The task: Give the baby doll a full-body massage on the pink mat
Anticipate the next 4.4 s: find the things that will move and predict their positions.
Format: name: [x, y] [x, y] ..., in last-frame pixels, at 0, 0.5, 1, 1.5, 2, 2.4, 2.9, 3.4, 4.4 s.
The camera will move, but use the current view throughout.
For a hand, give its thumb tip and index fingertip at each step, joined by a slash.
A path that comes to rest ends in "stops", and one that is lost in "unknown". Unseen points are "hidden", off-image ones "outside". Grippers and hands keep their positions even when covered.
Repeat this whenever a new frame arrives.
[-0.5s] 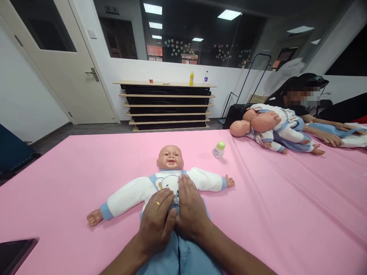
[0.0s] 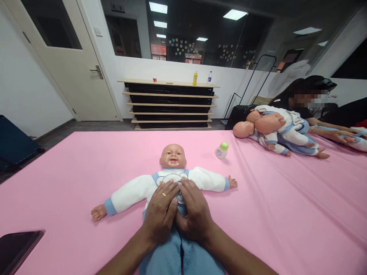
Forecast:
left hand: [175, 200]/[182, 186] [168, 197]/[170, 184] [173, 205]/[181, 195] [169, 195]/[174, 183] [170, 208]/[178, 199] [177, 207]/[185, 194] [173, 196]/[171, 177] [171, 206]/[175, 187] [166, 197]/[168, 178]
right hand: [178, 207]/[177, 186] [172, 211]/[165, 189] [174, 205]/[183, 177] [174, 209]/[174, 187] [172, 209]/[169, 183] [176, 204]/[184, 177] [178, 208]/[172, 192] [173, 204]/[173, 180] [171, 209]/[167, 185]

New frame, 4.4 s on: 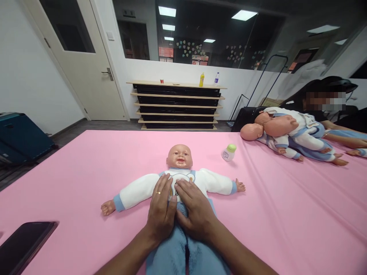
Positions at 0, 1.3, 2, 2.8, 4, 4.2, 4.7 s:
left hand: [173, 197]/[174, 178] [176, 206]/[183, 192] [179, 196]/[185, 183] [179, 210]/[187, 198] [175, 198]/[179, 180] [176, 205]/[182, 188] [179, 200]/[186, 188]
right hand: [177, 209]/[173, 185] [178, 209]/[177, 182] [182, 206]/[187, 180] [179, 207]/[187, 177] [180, 207]/[178, 183] [180, 206]/[182, 181] [181, 204]/[187, 179]

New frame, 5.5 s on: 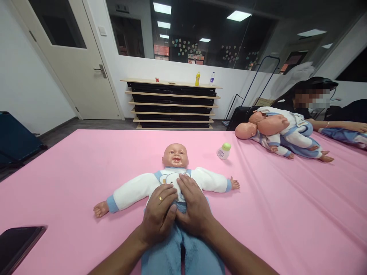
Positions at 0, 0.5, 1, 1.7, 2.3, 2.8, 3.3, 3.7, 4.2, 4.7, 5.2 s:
left hand: [172, 205]/[180, 194] [168, 192]/[173, 178] [177, 211]/[184, 196] [171, 196]/[171, 176] [183, 204]/[191, 185] [174, 195]/[169, 174] [180, 208]/[188, 193] [173, 192]/[175, 175] [176, 207]/[183, 191] [172, 191]/[174, 175] [176, 209]/[185, 194]
right hand: [174, 206]/[176, 180] [175, 211]/[172, 195] [176, 207]/[178, 179] [175, 208]/[169, 186] [181, 202]/[186, 175] [176, 207]/[170, 189] [179, 200]/[187, 174] [177, 211]/[171, 194] [176, 203]/[182, 176] [178, 206]/[176, 188] [177, 202]/[184, 175]

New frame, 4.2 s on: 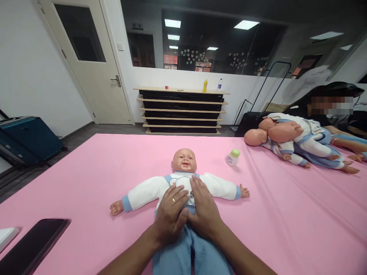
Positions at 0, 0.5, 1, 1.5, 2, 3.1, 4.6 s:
left hand: [186, 211]/[192, 196] [181, 195]/[183, 179] [186, 212]/[194, 198] [178, 194]/[179, 177] [186, 204]/[194, 191] [187, 201]/[193, 187] unknown
right hand: [185, 207]/[191, 180] [187, 209]/[186, 191] [186, 206]/[193, 180] [184, 214]/[180, 194] [187, 205]/[195, 179] [188, 206]/[193, 180] [186, 208]/[180, 188]

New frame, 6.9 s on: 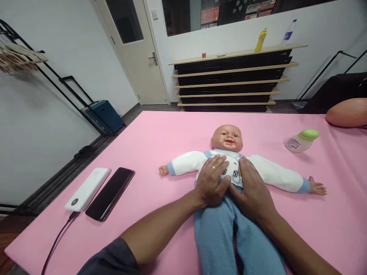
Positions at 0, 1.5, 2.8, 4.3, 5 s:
left hand: [232, 179]/[232, 164] [228, 183]/[234, 164] [225, 174]/[224, 157] [233, 185]/[243, 174] [229, 187]/[238, 173]
right hand: [228, 181]/[239, 159] [228, 186]/[228, 163] [229, 189]/[227, 171] [229, 182]/[242, 159] [226, 187]/[228, 163]

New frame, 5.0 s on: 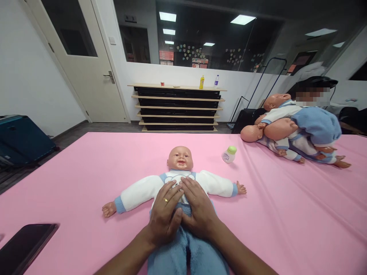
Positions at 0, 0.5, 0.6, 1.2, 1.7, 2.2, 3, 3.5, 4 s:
left hand: [180, 210]/[186, 193] [186, 202]/[192, 186] [184, 199]/[189, 183] [180, 212]/[186, 193] [185, 204]/[192, 186] [177, 199]/[178, 178] [182, 196]/[187, 181] [177, 200]/[178, 181] [186, 203]/[192, 187]
right hand: [179, 210]/[179, 183] [184, 204]/[191, 178] [185, 205]/[188, 180] [178, 212]/[179, 183] [185, 204]/[191, 179] [180, 209]/[174, 187] [184, 203]/[188, 180] [180, 206]/[179, 182] [185, 203]/[190, 179]

